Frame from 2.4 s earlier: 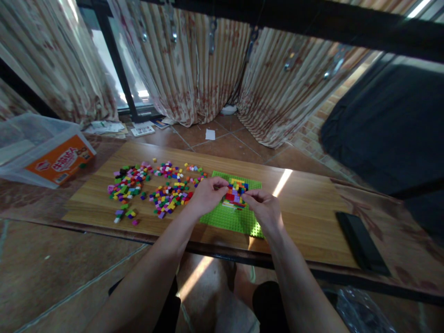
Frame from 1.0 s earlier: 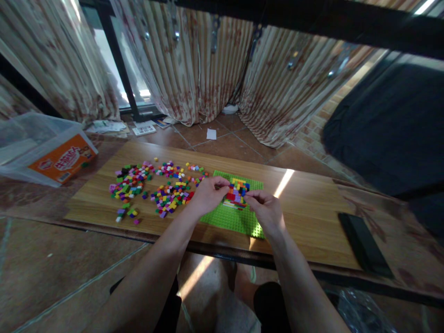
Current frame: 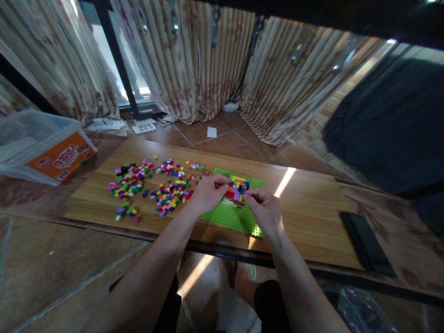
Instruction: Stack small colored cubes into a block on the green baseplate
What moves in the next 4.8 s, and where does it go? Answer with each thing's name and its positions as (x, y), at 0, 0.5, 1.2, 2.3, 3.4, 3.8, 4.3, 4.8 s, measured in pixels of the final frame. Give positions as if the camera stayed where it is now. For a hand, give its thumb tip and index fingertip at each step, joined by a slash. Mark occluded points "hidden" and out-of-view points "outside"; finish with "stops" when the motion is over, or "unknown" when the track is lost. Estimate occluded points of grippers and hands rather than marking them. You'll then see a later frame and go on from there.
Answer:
left hand: (227, 187)/(231, 184) (227, 187)/(230, 185) (194, 169)/(196, 171) (169, 174)/(175, 174) (167, 172)/(171, 173) (175, 174)/(179, 172) (216, 180)/(218, 177) (247, 186)/(248, 183)
right hand: (244, 194)/(243, 195) (243, 194)/(243, 196) (251, 191)/(250, 193) (193, 194)/(191, 194) (166, 213)/(168, 211) (171, 210)/(165, 206) (244, 184)/(240, 181) (251, 186)/(244, 185)

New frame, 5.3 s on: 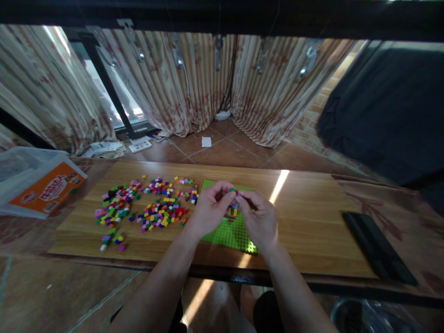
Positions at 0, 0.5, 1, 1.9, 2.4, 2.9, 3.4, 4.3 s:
small green cube: (232, 190) (208, 175) (214, 182) (216, 184) (219, 184) (230, 191) hidden hidden
small purple cube: (237, 193) (250, 190) (236, 192) (234, 193) hidden hidden hidden hidden
left hand: (237, 195)/(237, 196) (213, 179)/(213, 182) (218, 184)/(218, 188) (219, 187)/(219, 190) (223, 188)/(222, 189) (233, 194)/(233, 192) (236, 197)/(235, 199) (207, 180)/(206, 183)
right hand: (238, 198)/(234, 194) (252, 193)/(249, 190) (239, 194)/(236, 193) (236, 193)/(234, 192) (243, 192)/(242, 188) (234, 198)/(233, 190) (236, 200)/(233, 196) (245, 195)/(242, 194)

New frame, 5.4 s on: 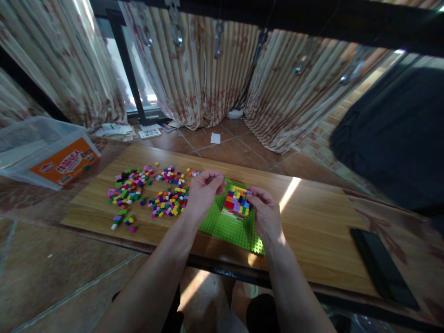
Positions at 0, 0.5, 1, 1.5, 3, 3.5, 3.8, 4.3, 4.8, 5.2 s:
left hand: (226, 177)/(224, 179) (231, 181)/(229, 183) (242, 190)/(243, 188) (250, 195)/(247, 195) (227, 192)/(230, 189) (227, 192)/(230, 189) (227, 193)/(231, 190) (228, 194)/(230, 191) (227, 194)/(230, 192) (227, 202)/(233, 205)
right hand: (248, 195)/(251, 190) (247, 193)/(249, 191) (258, 194)/(259, 189) (254, 198)/(249, 192) (254, 198)/(251, 193) (254, 197)/(251, 193) (253, 193)/(251, 191) (251, 192)/(247, 193) (251, 192)/(246, 193) (266, 189)/(253, 193)

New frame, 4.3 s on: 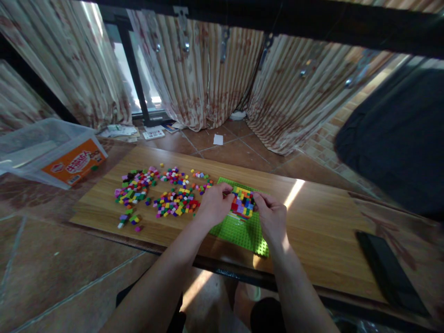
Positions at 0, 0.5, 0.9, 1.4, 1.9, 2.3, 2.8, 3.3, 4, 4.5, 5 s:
small dark cube: hidden hidden hidden hidden hidden (209, 197) (238, 199) (247, 204) (246, 203) (245, 203) (242, 202)
left hand: (232, 195)/(234, 192) (231, 195)/(234, 193) (231, 203)/(237, 206) (205, 194)/(208, 193) (203, 198)/(209, 196) (208, 201)/(208, 198) (235, 199)/(239, 200) (244, 202)/(253, 204) (247, 204)/(248, 202) (249, 205)/(242, 198) (212, 189)/(213, 188)
right hand: (255, 193)/(251, 194) (255, 194)/(249, 194) (270, 190)/(256, 194) (258, 196)/(251, 191) (254, 198)/(248, 195) (255, 197)/(248, 195) (278, 192)/(261, 194) (278, 192)/(261, 194) (273, 193)/(258, 195) (267, 194)/(255, 195) (271, 193)/(256, 196)

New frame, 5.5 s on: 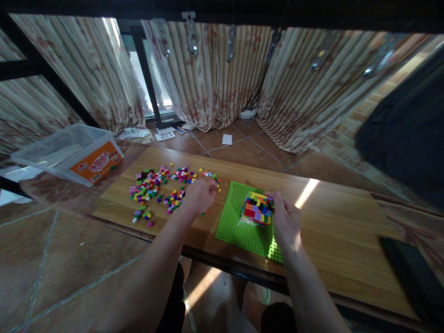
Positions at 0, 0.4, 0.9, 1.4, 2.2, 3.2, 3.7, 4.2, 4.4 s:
left hand: (212, 192)/(218, 192) (222, 190)/(225, 193) (250, 198)/(255, 200) (252, 200)/(257, 203) (249, 196)/(252, 191) (252, 194)/(254, 194) (252, 192)/(257, 192) (253, 197)/(255, 193) (253, 197)/(255, 192)

